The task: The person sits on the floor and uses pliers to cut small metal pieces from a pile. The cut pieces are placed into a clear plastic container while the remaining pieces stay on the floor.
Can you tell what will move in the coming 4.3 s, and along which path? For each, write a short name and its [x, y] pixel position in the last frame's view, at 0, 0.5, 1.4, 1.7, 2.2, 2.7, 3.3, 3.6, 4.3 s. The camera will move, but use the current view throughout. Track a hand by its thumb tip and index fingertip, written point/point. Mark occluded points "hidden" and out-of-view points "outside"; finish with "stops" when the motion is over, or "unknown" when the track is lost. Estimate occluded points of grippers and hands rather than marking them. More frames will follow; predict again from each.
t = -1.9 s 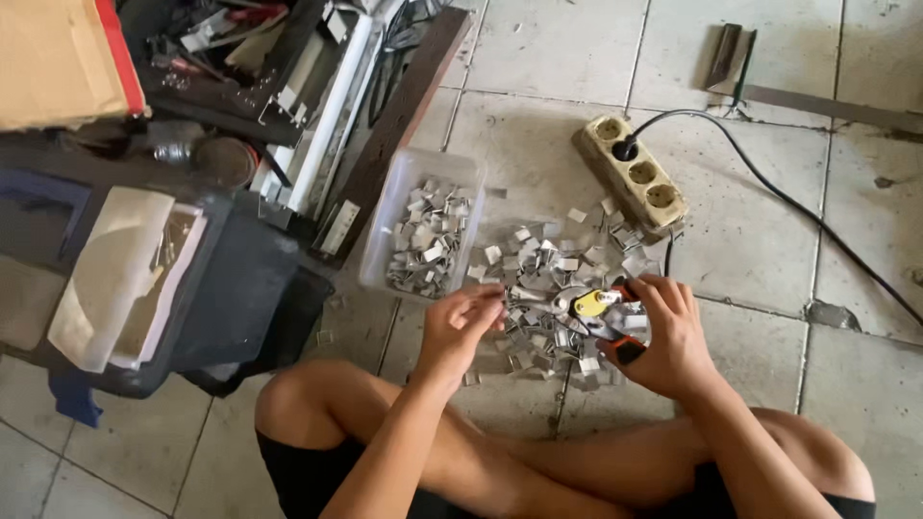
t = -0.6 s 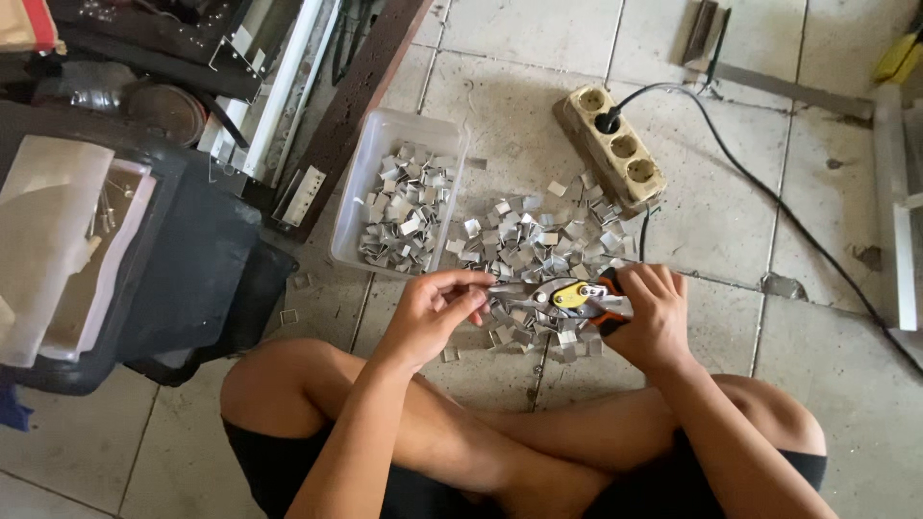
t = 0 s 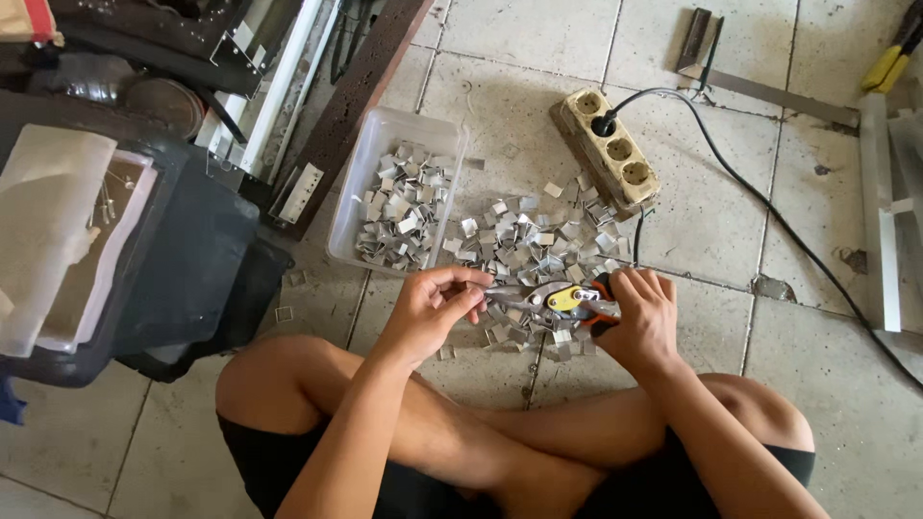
metal snips with yellow plate and orange-black handles: [564, 298] [563, 299] [623, 243] [613, 245] [557, 314] [553, 321] [558, 324] [553, 323] [569, 305]
left hand: [478, 295]/[488, 281] [480, 297]/[490, 281] [484, 325]/[495, 319] [502, 340]/[498, 340] [486, 317]/[494, 313] [479, 316]/[484, 315] [486, 326]/[491, 326] [481, 321]/[487, 324] [469, 309]/[473, 308]
right hand: [597, 310]/[609, 300] [595, 309]/[610, 301] [617, 295]/[656, 267] [611, 300]/[650, 265] [564, 363]/[587, 302] [569, 339]/[590, 312] [578, 336]/[588, 312] [558, 350]/[584, 299] [582, 331]/[607, 309]

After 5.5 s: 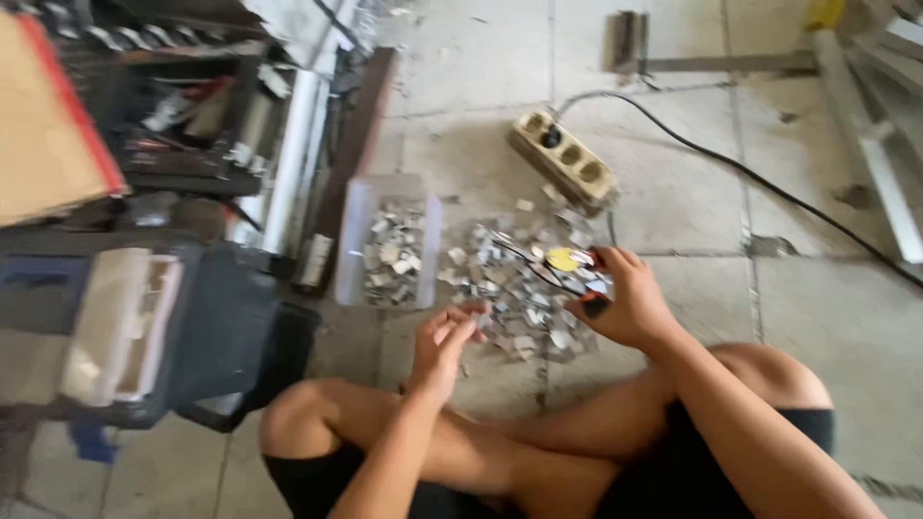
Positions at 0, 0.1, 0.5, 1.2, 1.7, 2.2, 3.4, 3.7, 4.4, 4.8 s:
metal snips with yellow plate and orange-black handles: [562, 261] [559, 266] [552, 278] [543, 297] [532, 310] [537, 313] [539, 290] [578, 240] [585, 232] [568, 247]
small aluminium angle piece: [479, 319] [464, 324] [458, 306] [452, 314] [449, 315] [445, 323] [420, 300] hidden hidden hidden
left hand: [474, 322]/[474, 332] [453, 326]/[447, 339] [456, 315]/[457, 311] [450, 315]/[448, 307] [440, 315]/[432, 300] [442, 323]/[429, 303] [420, 298]/[415, 285] [427, 285]/[422, 267] [529, 349]/[532, 352] [522, 341]/[521, 341]
right hand: [572, 308]/[590, 261] [567, 312]/[589, 265] [563, 322]/[580, 277] [556, 334]/[568, 287] [551, 338]/[559, 297] [573, 314]/[580, 306] [574, 315]/[572, 283] [577, 285]/[611, 257] [577, 286]/[614, 250] [573, 300]/[602, 239]

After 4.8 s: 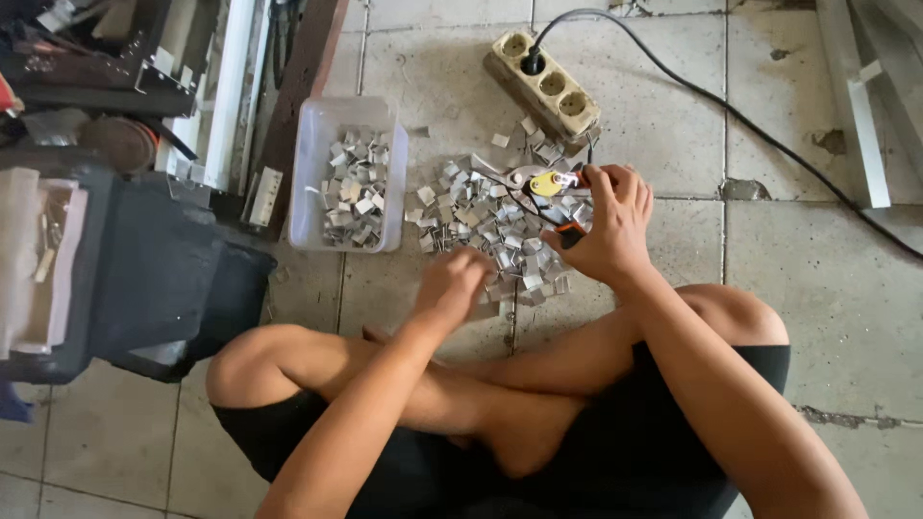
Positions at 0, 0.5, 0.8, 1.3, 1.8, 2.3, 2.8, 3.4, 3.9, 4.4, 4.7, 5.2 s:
metal snips with yellow plate and orange-black handles: [545, 186] [547, 184] [528, 214] [503, 252] [502, 266] [499, 264] [497, 265] [496, 269] [521, 216] [540, 194] [539, 191] [513, 246]
small aluminium angle piece: hidden hidden hidden [403, 275] [405, 281] [405, 289] [406, 285] [404, 289] [334, 209] hidden hidden hidden
small aluminium angle piece: hidden hidden hidden hidden hidden hidden hidden hidden hidden hidden [465, 276] [421, 262]
left hand: [493, 286]/[492, 286] [507, 307]/[496, 297] [466, 286]/[475, 276] [403, 272]/[403, 272] [402, 280]/[403, 280] [404, 286]/[405, 283] [405, 282]/[404, 280] [411, 290]/[409, 286] [336, 217]/[329, 211] [479, 291]/[471, 285] [473, 288]/[473, 285] [419, 270]/[396, 274]
right hand: [548, 243]/[582, 178] [556, 246]/[587, 178] [546, 258]/[567, 184] [512, 286]/[524, 220] [525, 279]/[530, 237] [517, 265]/[526, 224] [515, 273]/[525, 230] [525, 253]/[539, 250] [559, 239]/[562, 219] [562, 232]/[580, 201] [554, 237]/[577, 200] [537, 282]/[545, 229]

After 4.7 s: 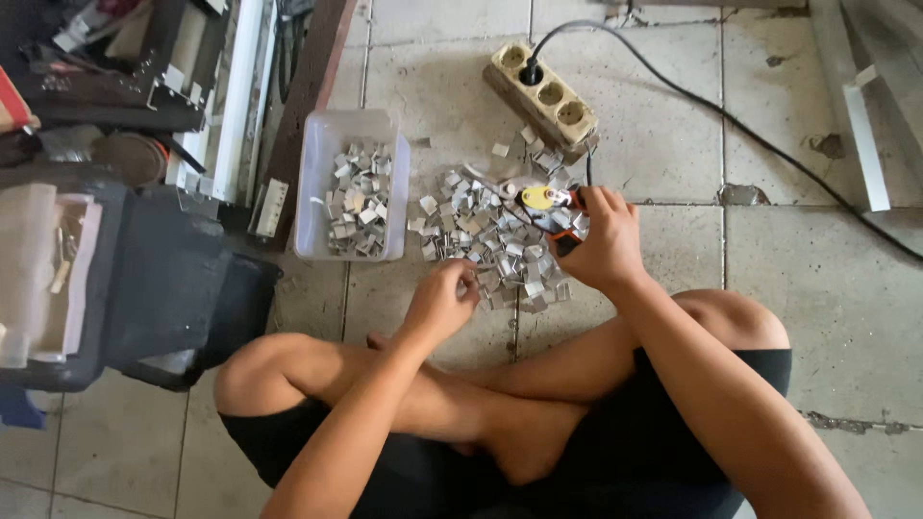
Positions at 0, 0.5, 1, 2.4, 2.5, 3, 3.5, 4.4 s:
metal snips with yellow plate and orange-black handles: [538, 199] [513, 253] [509, 269] [505, 266] [507, 254] [495, 259] [533, 207] [526, 218]
small aluminium angle piece: [467, 284] [422, 270] [419, 285] [416, 287] [407, 268] [368, 228] hidden hidden
left hand: [476, 295]/[475, 292] [421, 278]/[398, 282] [422, 283]/[401, 286] [426, 289]/[408, 289] [408, 266]/[400, 267] [375, 232]/[362, 225] [478, 283]/[471, 266] [434, 256]/[439, 248]
right hand: [554, 244]/[575, 207] [538, 289]/[544, 237] [539, 280]/[540, 254] [520, 264]/[541, 250] [526, 249]/[541, 223] [542, 266]/[542, 225] [573, 247]/[585, 197] [566, 260]/[579, 202]

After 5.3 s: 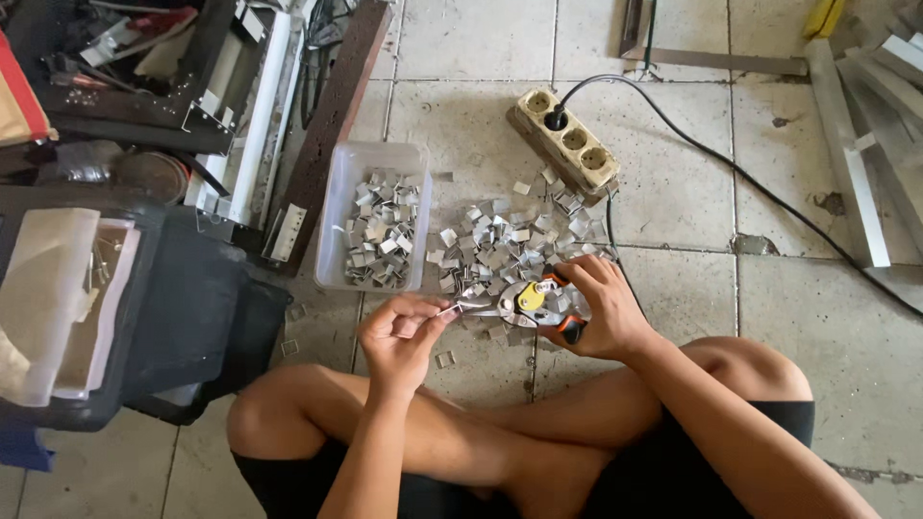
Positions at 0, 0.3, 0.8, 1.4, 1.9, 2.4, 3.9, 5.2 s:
metal snips with yellow plate and orange-black handles: [531, 298] [533, 306] [537, 305] [534, 295] [531, 293] [528, 296] [540, 265] [536, 292]
left hand: [452, 312]/[436, 316] [455, 323]/[441, 326] [457, 325]/[446, 329] [447, 302]/[447, 283] [444, 292]/[452, 301] [442, 290]/[453, 319] [469, 304]/[472, 285] [459, 297]/[450, 292]
right hand: [536, 333]/[553, 276] [543, 336]/[552, 288] [549, 333]/[562, 287] [557, 313]/[570, 279] [561, 308]/[570, 275] [556, 303]/[567, 281] [575, 306]/[582, 260] [558, 315]/[568, 285]

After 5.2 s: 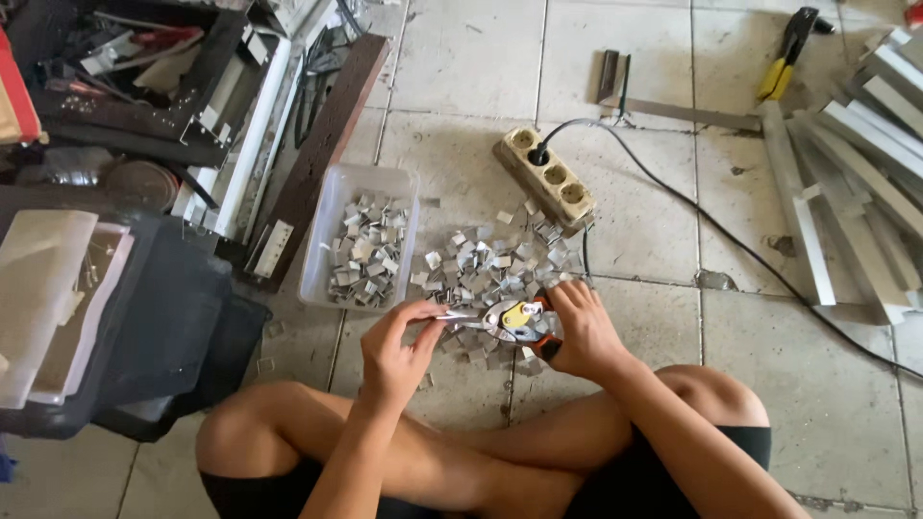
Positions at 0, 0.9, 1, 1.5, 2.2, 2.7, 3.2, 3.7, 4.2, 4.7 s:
metal snips with yellow plate and orange-black handles: [516, 316] [514, 313] [514, 318] [518, 303] [534, 279] [532, 286] [529, 290] [522, 304] [517, 317] [534, 303]
small aluminium angle piece: [446, 317] [450, 312] [452, 314] [432, 298] hidden hidden hidden hidden hidden hidden
small aluminium angle piece: hidden hidden hidden hidden hidden hidden [468, 317] [443, 307] [445, 317] [444, 306]
left hand: [444, 315]/[436, 310] [446, 313]/[436, 303] [448, 317]/[437, 299] [426, 295]/[426, 293] [449, 356]/[443, 344] [455, 353]/[453, 345] [462, 324]/[467, 317] [439, 309]/[438, 306] [436, 320]/[439, 320] [448, 317]/[442, 296]
right hand: [536, 339]/[546, 309] [535, 347]/[549, 310] [511, 366]/[539, 305] [545, 329]/[552, 304] [555, 323]/[571, 286] [554, 331]/[565, 287] [550, 331]/[562, 291] [531, 341]/[544, 295] [544, 338]/[549, 308] [568, 320]/[566, 295]

